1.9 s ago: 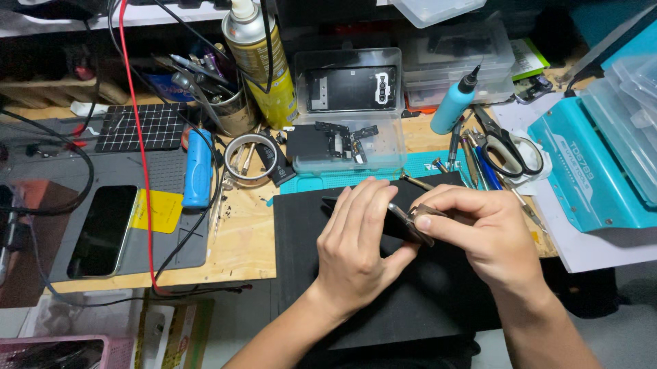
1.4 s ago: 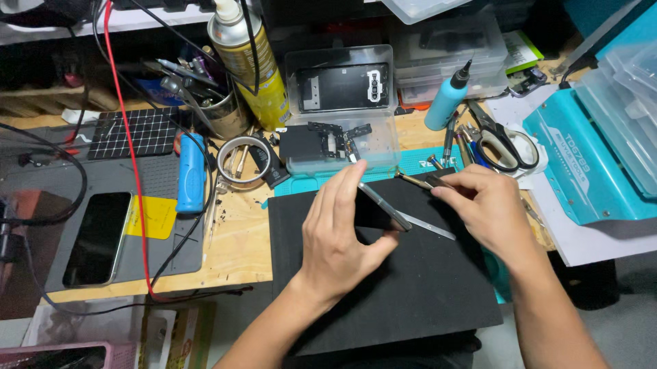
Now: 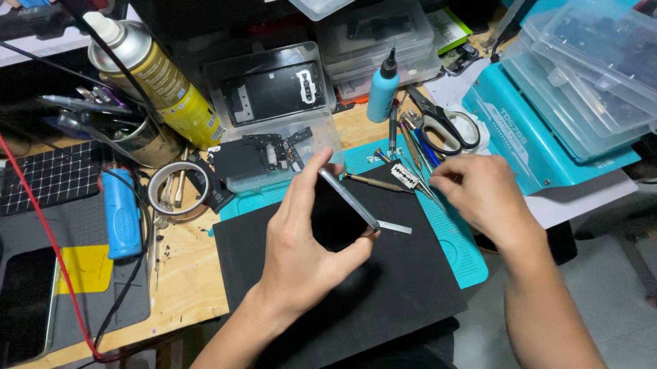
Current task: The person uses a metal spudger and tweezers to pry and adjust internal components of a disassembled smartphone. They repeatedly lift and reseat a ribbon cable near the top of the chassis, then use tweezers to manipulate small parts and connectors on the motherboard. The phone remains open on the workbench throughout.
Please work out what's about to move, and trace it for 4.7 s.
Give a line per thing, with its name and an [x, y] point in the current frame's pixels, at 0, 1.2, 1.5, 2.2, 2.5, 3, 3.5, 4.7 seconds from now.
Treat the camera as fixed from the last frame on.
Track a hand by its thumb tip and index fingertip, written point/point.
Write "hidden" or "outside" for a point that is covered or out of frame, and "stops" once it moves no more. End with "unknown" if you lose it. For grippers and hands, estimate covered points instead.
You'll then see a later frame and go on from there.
opened smartphone: [344, 208] [301, 219] [316, 228] [322, 226] [323, 224] [314, 222] [317, 228] [288, 229]
curved metal tweezers: [429, 192] [394, 182] [410, 215] [401, 236] [397, 237] [387, 230] [392, 236] [374, 159]
left hand: [368, 234]/[323, 149] [331, 235]/[270, 174] [342, 242]/[287, 188] [344, 242]/[297, 189] [343, 242]/[297, 190] [339, 238]/[290, 190] [340, 241]/[290, 196] [332, 243]/[334, 177]
right hand: [434, 182]/[436, 176] [366, 193]/[362, 176] [377, 220]/[366, 204] [362, 229]/[354, 222] [353, 228]/[349, 221] [345, 221]/[342, 214] [353, 229]/[353, 223] [359, 204]/[356, 199]

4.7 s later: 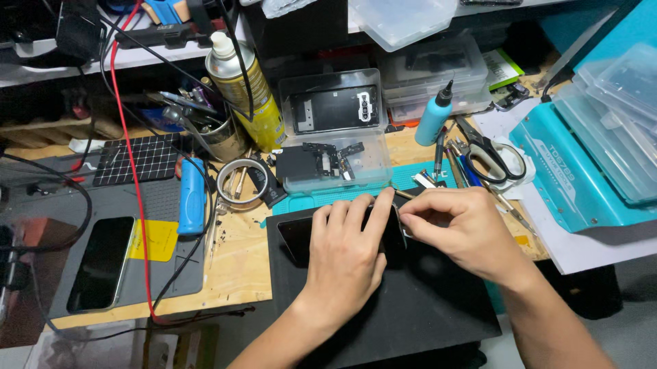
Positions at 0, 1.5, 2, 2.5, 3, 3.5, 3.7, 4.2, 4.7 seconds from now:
opened smartphone: [339, 232] [338, 230] [340, 232] [340, 231] [335, 226] [325, 215] [302, 219] [256, 227] [276, 226]
SIM card tray: hidden hidden [395, 206] [396, 206] [403, 201] [389, 194] [388, 186] [391, 129] [358, 134]
left hand: [376, 252]/[389, 189] [373, 247]/[384, 189] [372, 245]/[387, 192] [371, 243]/[386, 193] [370, 241]/[369, 181] [360, 228]/[308, 169] [341, 232]/[285, 173] [299, 235]/[235, 186] [317, 236]/[253, 181]
right hand: [406, 219]/[403, 215] [402, 209]/[399, 215] [402, 209]/[398, 210] [405, 209]/[402, 208] [414, 200]/[410, 197] [397, 200]/[394, 196] [398, 189]/[395, 181] [402, 130]/[404, 125] [368, 131]/[367, 123]

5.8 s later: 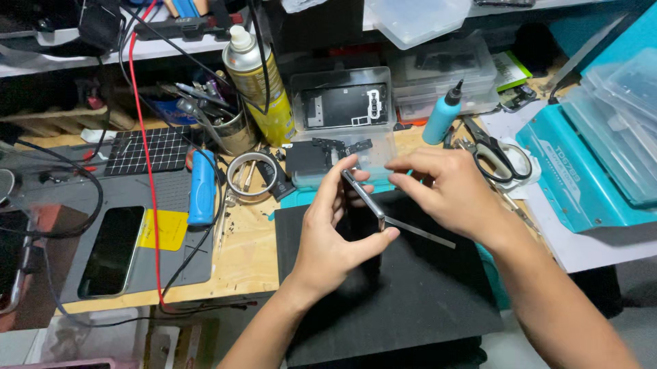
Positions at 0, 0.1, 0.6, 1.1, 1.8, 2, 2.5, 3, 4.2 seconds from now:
opened smartphone: [362, 203] [367, 202] [354, 192] [348, 191] [352, 192] [362, 202] [350, 217] [358, 224] [393, 233]
flat metal spudger: [421, 233] [421, 233] [393, 214] hidden hidden hidden hidden hidden [525, 178]
left hand: [392, 234]/[354, 157] [395, 231]/[355, 153] [385, 223]/[336, 156] [379, 225]/[345, 169] [377, 228]/[346, 165] [385, 240]/[351, 166] [315, 185]/[378, 185] [323, 192]/[379, 194] [400, 248]/[394, 203]
right hand: [396, 178]/[391, 167] [407, 196]/[401, 183] [408, 231]/[411, 225] [442, 206]/[445, 199] [418, 199]/[414, 188] [415, 201]/[410, 188] [415, 203]/[409, 187] [436, 182]/[432, 170] [515, 180]/[512, 171]

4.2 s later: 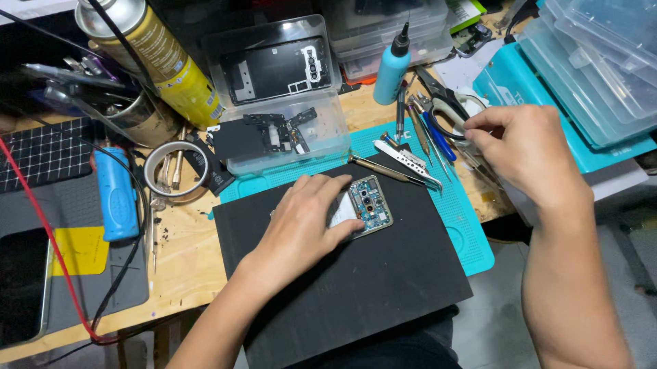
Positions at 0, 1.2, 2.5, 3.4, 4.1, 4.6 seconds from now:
opened smartphone: [349, 210] [332, 216] [331, 191] [324, 200] [338, 227] [327, 224]
flat metal spudger: [483, 129] [405, 162] [424, 156] [461, 146] [466, 150] [445, 175]
left hand: [358, 225]/[347, 176] [323, 257]/[309, 192] [305, 215]/[285, 158] [271, 207]/[272, 171] [321, 247]/[327, 202] [333, 223]/[334, 202]
right hand: [473, 133]/[469, 123] [398, 183]/[400, 170] [397, 167]/[392, 162] [428, 150]/[421, 140] [431, 153]/[423, 142] [391, 169]/[389, 162]

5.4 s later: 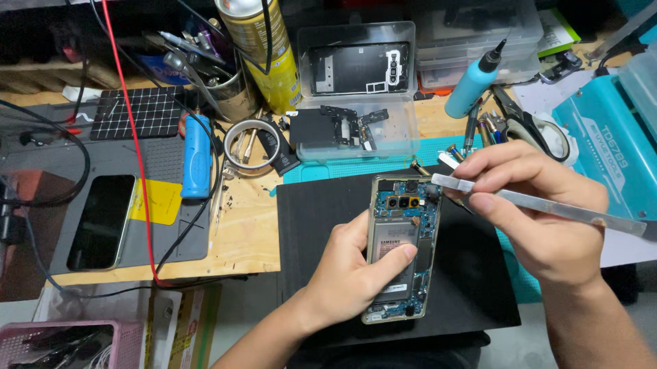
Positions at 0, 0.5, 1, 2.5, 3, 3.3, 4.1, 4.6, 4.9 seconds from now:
opened smartphone: [401, 248] [404, 253] [405, 252] [391, 235] [395, 234] [393, 234] [394, 229] [389, 231] [381, 230]
flat metal spudger: [538, 204] [524, 205] [515, 210] [534, 156] [501, 175] [495, 176] [477, 148] [479, 145] [470, 193]
left hand: [411, 249]/[412, 227] [414, 252]/[416, 228] [417, 252]/[418, 229] [399, 229]/[404, 215] [402, 230]/[408, 212] [402, 230]/[408, 211] [396, 218]/[391, 170] [388, 202]/[388, 168] [380, 199]/[380, 167]
right hand: [474, 194]/[478, 181] [455, 197]/[454, 182] [449, 199]/[448, 181] [474, 160]/[470, 157] [448, 179]/[442, 172] [443, 177]/[437, 170] [448, 155]/[440, 154] [447, 152]/[440, 152] [429, 195]/[427, 190]

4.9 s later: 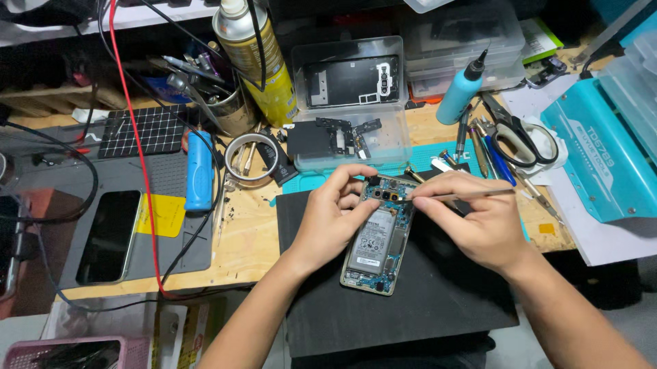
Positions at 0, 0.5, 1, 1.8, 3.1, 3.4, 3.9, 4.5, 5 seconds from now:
opened smartphone: [379, 235] [380, 235] [379, 234] [382, 238] [368, 235] [367, 234] [365, 236] [367, 230] [371, 234]
flat metal spudger: [462, 196] [459, 181] [441, 215] [459, 158] [423, 223] [434, 210] [460, 178] [415, 190] [402, 206]
left hand: [376, 205]/[375, 174] [379, 212]/[377, 174] [381, 212]/[372, 157] [385, 215]/[388, 178] [363, 208]/[358, 179] [361, 208]/[356, 178] [355, 209]/[347, 181] [341, 209]/[326, 178] [341, 218]/[323, 198]
right hand: [423, 200]/[420, 195] [418, 183]/[416, 176] [406, 199]/[410, 189] [427, 169]/[423, 166] [391, 221]/[390, 213] [399, 210]/[397, 201] [427, 175]/[418, 183] [408, 207]/[408, 201] [400, 227]/[401, 223]

